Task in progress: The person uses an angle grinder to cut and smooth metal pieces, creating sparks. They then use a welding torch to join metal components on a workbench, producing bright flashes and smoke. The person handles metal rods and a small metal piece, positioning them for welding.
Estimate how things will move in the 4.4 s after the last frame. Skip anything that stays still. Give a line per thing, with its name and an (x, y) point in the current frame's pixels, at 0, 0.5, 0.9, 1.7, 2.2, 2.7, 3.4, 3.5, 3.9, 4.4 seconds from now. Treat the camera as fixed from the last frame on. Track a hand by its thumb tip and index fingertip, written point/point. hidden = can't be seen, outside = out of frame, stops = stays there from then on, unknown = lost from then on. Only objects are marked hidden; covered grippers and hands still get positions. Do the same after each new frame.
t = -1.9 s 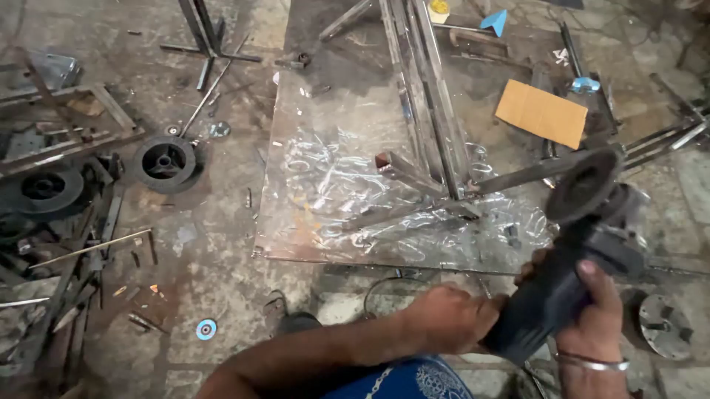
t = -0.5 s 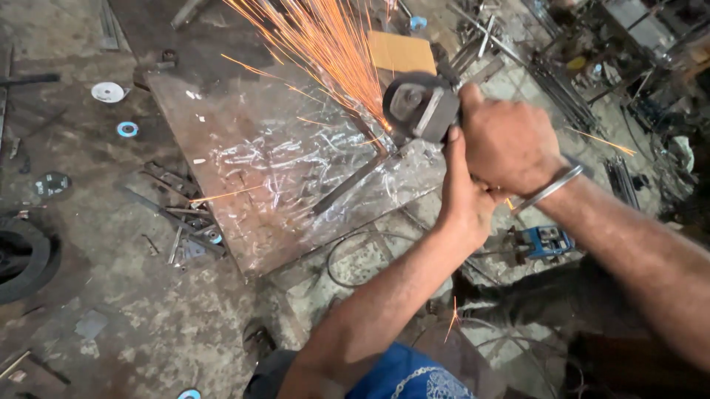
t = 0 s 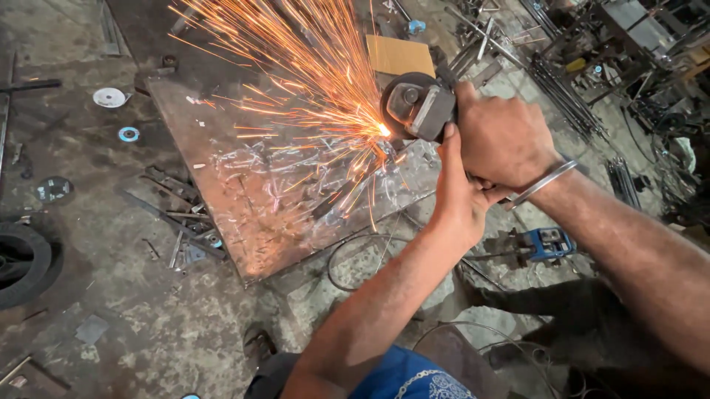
angle grinder: (435, 114) (435, 117) (433, 118) (429, 121) (429, 126) (431, 126) (453, 114) (449, 119) (442, 129) (438, 126)
right hand: (450, 138)/(475, 103) (451, 139)/(471, 106) (446, 142)/(469, 109) (445, 141)/(462, 112) (447, 143)/(464, 116) (449, 140)/(467, 114) (461, 142)/(486, 106) (461, 140)/(479, 106) (450, 143)/(465, 111) (442, 146)/(468, 112)

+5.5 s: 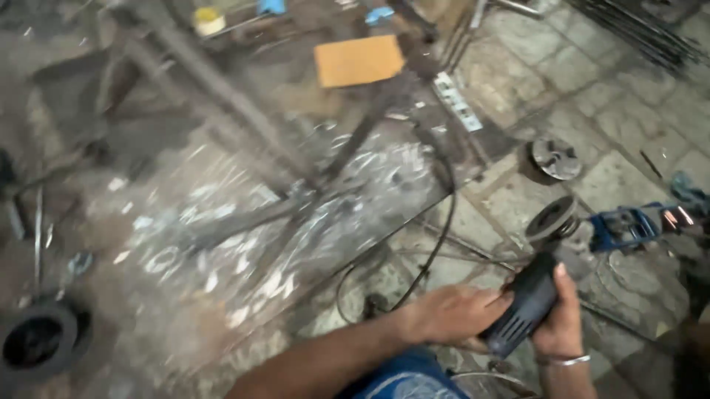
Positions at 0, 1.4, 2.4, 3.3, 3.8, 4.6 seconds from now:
angle grinder: (537, 282) (446, 137) (423, 115) stops
small square metal piece: hidden hidden (332, 270) (147, 263) (149, 261) (157, 256)
right hand: (559, 262)/(533, 258) (433, 158)/(448, 144) (346, 282)/(329, 261) (155, 277)/(133, 249) (162, 270)/(145, 243) (170, 265)/(155, 239)

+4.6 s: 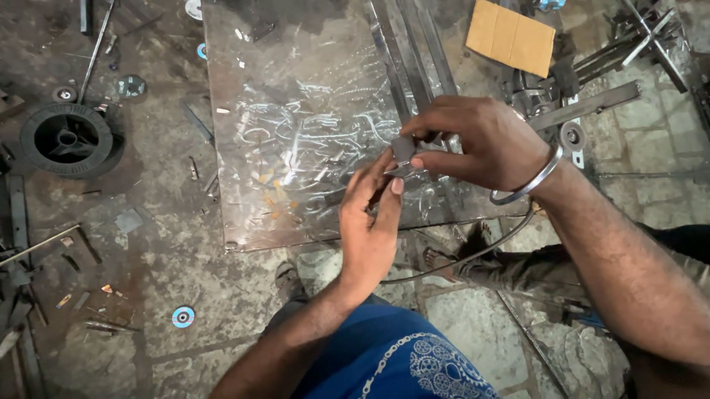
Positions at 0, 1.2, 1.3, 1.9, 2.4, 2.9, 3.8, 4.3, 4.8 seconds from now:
welding torch: (535, 156) (535, 156) (535, 156) (535, 156) (535, 156) (535, 156) (499, 165) (575, 208) (536, 195)
small square metal piece: (404, 149) (405, 150) (405, 151) (402, 149) (394, 163) hidden hidden (377, 177) (374, 167)
left hand: (396, 184)/(392, 151) (397, 183)/(393, 152) (397, 183)/(393, 153) (388, 153)/(391, 134) (391, 167)/(380, 141) (389, 185)/(381, 166) (386, 208)/(352, 166) (388, 188)/(345, 143) (372, 177)/(336, 137)
right hand: (415, 166)/(410, 132) (416, 167)/(408, 132) (417, 169)/(409, 134) (421, 168)/(403, 136) (487, 215)/(501, 176) (517, 253)/(523, 250) (491, 188)/(501, 186) (583, 218)/(556, 206) (559, 217)/(564, 235)

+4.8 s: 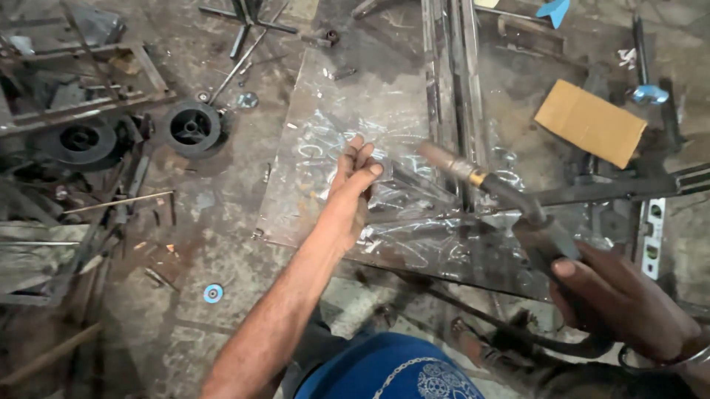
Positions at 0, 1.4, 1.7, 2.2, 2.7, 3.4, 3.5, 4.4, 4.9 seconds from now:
welding torch: (539, 233) (500, 211) (502, 211) (500, 214) (501, 213) (491, 214) (491, 214) (500, 222) (500, 222)
left hand: (373, 170)/(360, 140) (377, 172)/(360, 139) (377, 171)/(360, 139) (377, 169)/(344, 138) stops
right hand: (564, 262)/(575, 291) (553, 244)/(571, 264) (553, 241)/(570, 264) (551, 242)/(572, 267) (549, 240)/(565, 259) (537, 249)/(561, 268) (529, 245)/(554, 273) (536, 254)/(557, 290) (540, 254)/(553, 284)

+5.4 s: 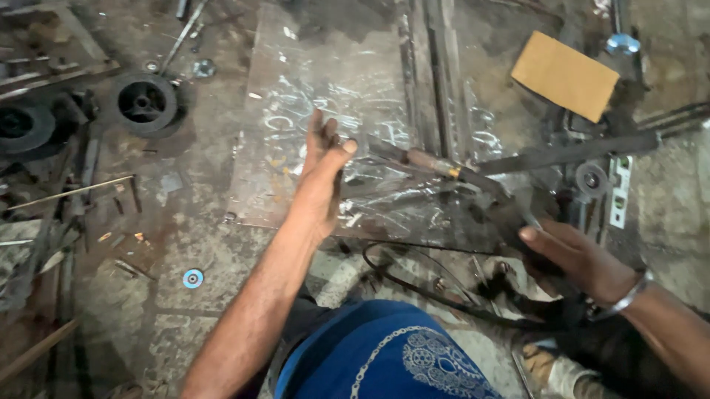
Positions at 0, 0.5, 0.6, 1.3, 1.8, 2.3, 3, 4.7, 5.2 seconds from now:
welding torch: (510, 216) (509, 207) (511, 206) (516, 222) (516, 209) (507, 210) (506, 206) (398, 247) (426, 269)
right hand: (528, 233)/(537, 259) (520, 227)/(533, 249) (522, 224)/(534, 247) (542, 234)/(541, 253) (536, 227)/(548, 255) (534, 233)/(529, 243) (525, 224)/(510, 228) (415, 284)/(406, 262) (429, 297)/(428, 276)

